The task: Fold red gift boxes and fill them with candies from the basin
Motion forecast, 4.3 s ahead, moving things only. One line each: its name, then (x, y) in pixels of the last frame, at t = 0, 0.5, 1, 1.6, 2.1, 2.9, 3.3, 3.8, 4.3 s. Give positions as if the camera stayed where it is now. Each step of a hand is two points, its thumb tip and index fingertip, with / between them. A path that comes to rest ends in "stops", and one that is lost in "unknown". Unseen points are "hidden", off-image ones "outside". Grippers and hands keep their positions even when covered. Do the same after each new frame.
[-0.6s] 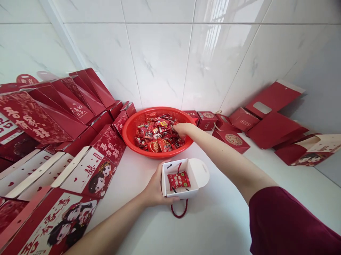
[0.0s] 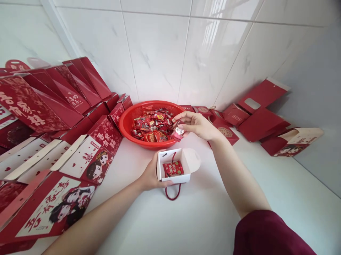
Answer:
dark red candy packet with round gold emblem: (178, 132) (174, 176) stops
right hand: (177, 128)/(173, 121) (192, 141)/(187, 143) (172, 130)/(170, 133) (168, 137)/(168, 134) (165, 131)/(162, 128) (168, 137)/(169, 135) (164, 130)/(161, 127) (165, 119)/(166, 119) (166, 133)/(158, 131)

